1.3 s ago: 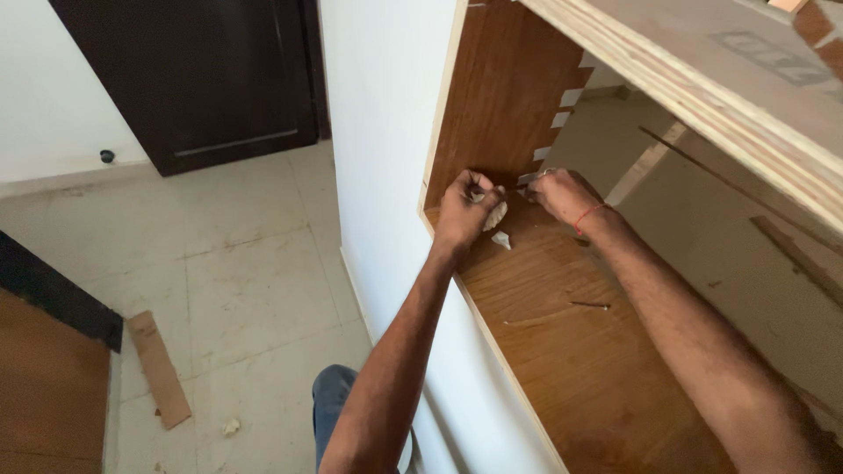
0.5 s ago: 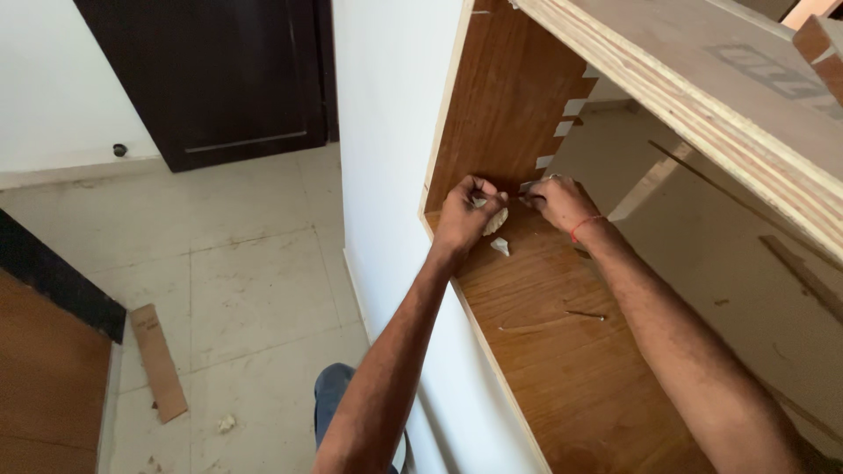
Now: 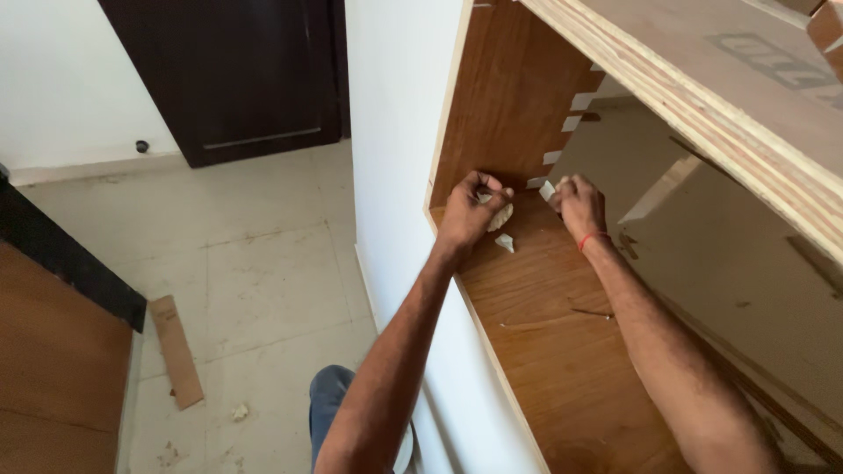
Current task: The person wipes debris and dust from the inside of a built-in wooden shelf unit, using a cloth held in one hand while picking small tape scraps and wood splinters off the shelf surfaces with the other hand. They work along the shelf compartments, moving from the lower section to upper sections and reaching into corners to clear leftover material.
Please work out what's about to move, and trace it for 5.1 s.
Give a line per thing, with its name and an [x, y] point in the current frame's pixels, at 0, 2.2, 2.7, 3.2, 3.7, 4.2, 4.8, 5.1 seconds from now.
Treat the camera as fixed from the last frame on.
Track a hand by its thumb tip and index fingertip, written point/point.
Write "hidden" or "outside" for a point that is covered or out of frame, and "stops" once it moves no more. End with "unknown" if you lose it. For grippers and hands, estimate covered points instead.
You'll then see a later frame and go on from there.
right hand: [562, 177]/[558, 186] [523, 129]/[517, 132] [529, 121]/[523, 125] [513, 159]/[507, 159] [557, 176]/[554, 179] [535, 183]/[539, 186] [541, 186]/[538, 185] [579, 260]/[574, 252]

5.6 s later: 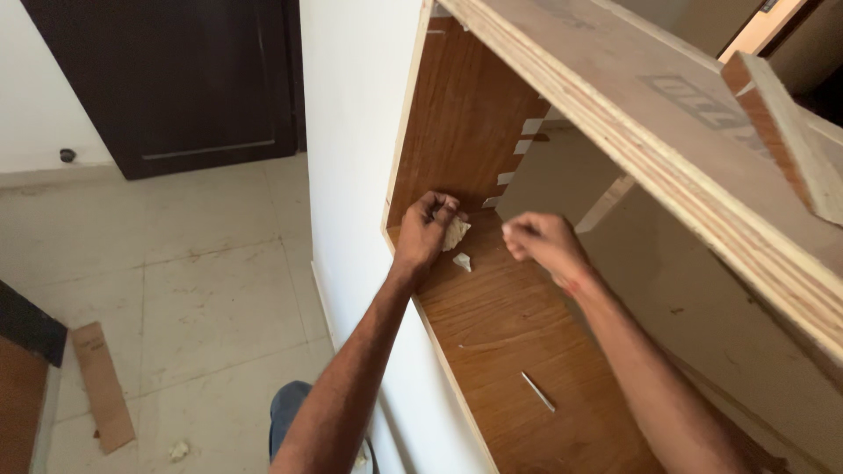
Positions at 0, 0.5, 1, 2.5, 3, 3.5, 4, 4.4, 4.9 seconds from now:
long metal nail: [537, 391] [517, 397] stops
masking tape strip: [491, 201] [492, 205] [504, 207] [475, 226] hidden hidden hidden hidden hidden
left hand: [452, 202]/[458, 206] [454, 204]/[459, 207] [456, 202]/[461, 207] [466, 209]/[464, 216] stops
right hand: [509, 235]/[507, 238] [489, 200]/[488, 204] [513, 202]/[513, 207] [490, 222]/[480, 216] [503, 179]/[503, 183] [504, 179]/[503, 187] [499, 182]/[499, 186] [500, 182]/[501, 189] [502, 183]/[505, 183]

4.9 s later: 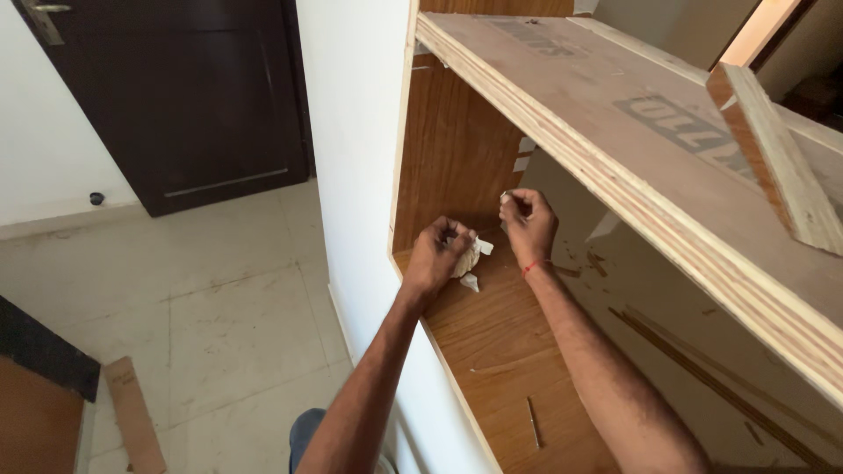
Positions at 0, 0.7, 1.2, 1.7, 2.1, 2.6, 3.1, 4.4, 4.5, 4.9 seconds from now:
masking tape strip: [506, 198] [512, 194] [518, 196] [519, 194] [520, 193] [521, 198] hidden [491, 236] hidden hidden
left hand: [472, 232]/[468, 237] [470, 231]/[466, 236] [471, 229]/[467, 236] [472, 231]/[468, 236] [469, 230]/[464, 237] [471, 229]/[467, 236] [471, 232]/[465, 235] [489, 239]/[489, 227] [487, 232]/[485, 230] [488, 232]/[483, 234]
right hand: [507, 198]/[510, 197] [509, 197]/[513, 203] [521, 195]/[523, 198] [517, 184]/[516, 181] [524, 189]/[519, 182] [522, 181]/[513, 183] [509, 200]/[506, 194] [503, 219]/[496, 200] [522, 202]/[509, 190] [552, 121]/[555, 113]

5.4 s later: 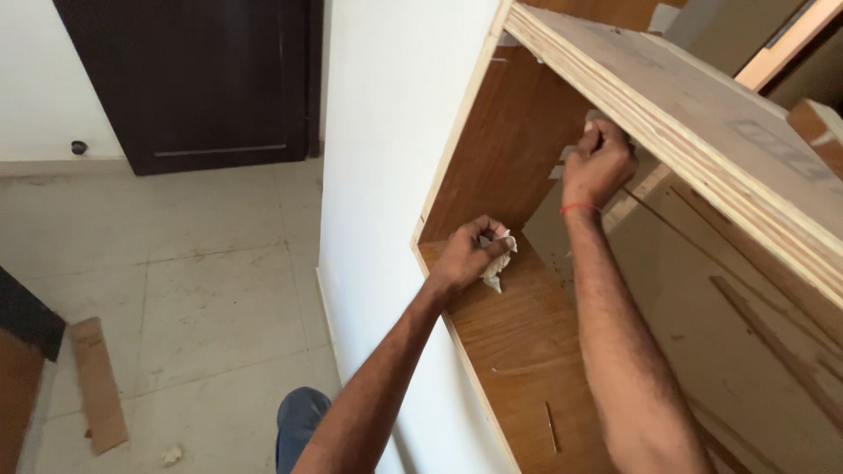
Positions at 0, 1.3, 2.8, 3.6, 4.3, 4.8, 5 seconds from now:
left hand: [509, 240]/[503, 241] [504, 234]/[499, 237] [495, 235]/[507, 229] [492, 232]/[500, 229] stops
right hand: [593, 126]/[591, 125] [600, 119]/[598, 112] [553, 181]/[557, 175] [544, 175]/[549, 176] [560, 169]/[560, 176] [554, 163]/[553, 152] [575, 164]/[562, 155]

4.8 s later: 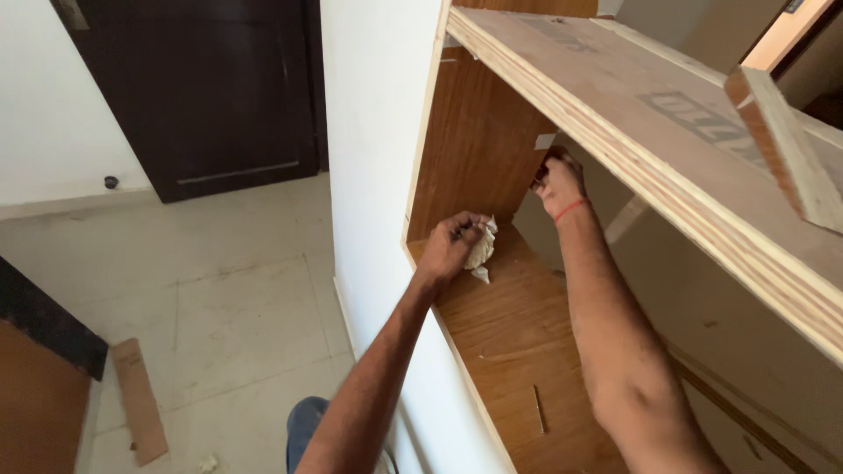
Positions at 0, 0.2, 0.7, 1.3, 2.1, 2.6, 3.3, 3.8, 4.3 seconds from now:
masking tape strip: [548, 162] [549, 162] [539, 171] [545, 199] hidden hidden hidden hidden hidden
masking tape strip: [544, 141] [544, 141] [544, 141] [544, 141] [544, 141] [546, 142] [551, 144] [544, 177] [537, 208]
left hand: [482, 225]/[490, 224] [479, 226]/[488, 223] [481, 225]/[489, 223] [488, 225]/[487, 204] [481, 228]/[489, 209] [485, 231]/[493, 217] [481, 228]/[488, 214] [481, 227]/[486, 215] [490, 225]/[490, 202]
right hand: [544, 153]/[542, 142] [564, 152]/[550, 144] [539, 153]/[538, 160] [546, 184]/[552, 186] [542, 151]/[546, 146] [548, 151]/[548, 145] [568, 152]/[564, 149] [562, 143]/[561, 144] [547, 205]/[548, 203]

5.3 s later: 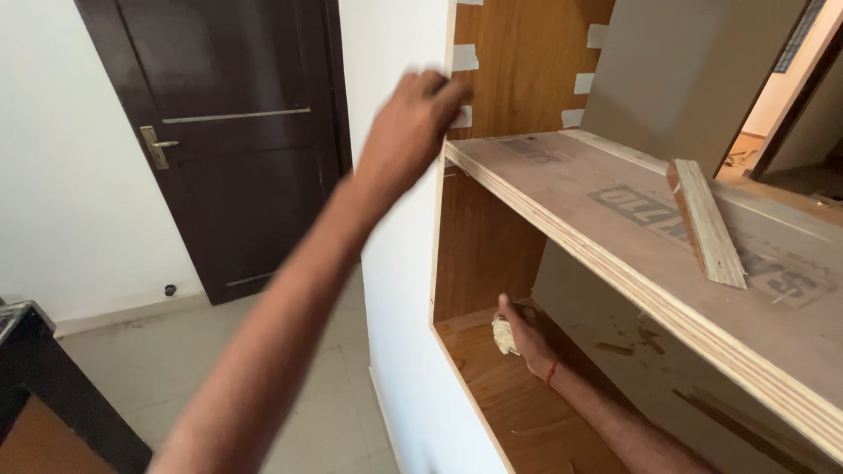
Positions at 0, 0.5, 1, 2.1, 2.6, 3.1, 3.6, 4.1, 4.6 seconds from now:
crumpled wad of masking tape: [504, 334] [514, 332] [509, 333] [504, 344] [464, 332] [488, 337] [486, 342] [486, 340] [482, 348]
masking tape strip: [462, 117] [458, 120] [455, 123] [424, 141] hidden hidden hidden hidden hidden
masking tape strip: [465, 57] [465, 57] [465, 57] [465, 57] [465, 57] [471, 62] [467, 66] [447, 71] [398, 252]
left hand: [456, 117]/[461, 100] [463, 117]/[456, 114] [446, 109]/[457, 99] [398, 166]/[397, 165] [429, 333]/[431, 320] [459, 57]/[467, 36] [455, 63]/[458, 42] [427, 56]/[436, 59] [385, 260]/[394, 252]
right hand: [506, 298]/[500, 324] [516, 306]/[512, 317] [513, 307]/[505, 311] [500, 320]/[493, 327] [466, 312]/[459, 304] [474, 327]/[489, 327] [473, 329]/[485, 328] [471, 326]/[473, 324] [471, 325]/[467, 316]

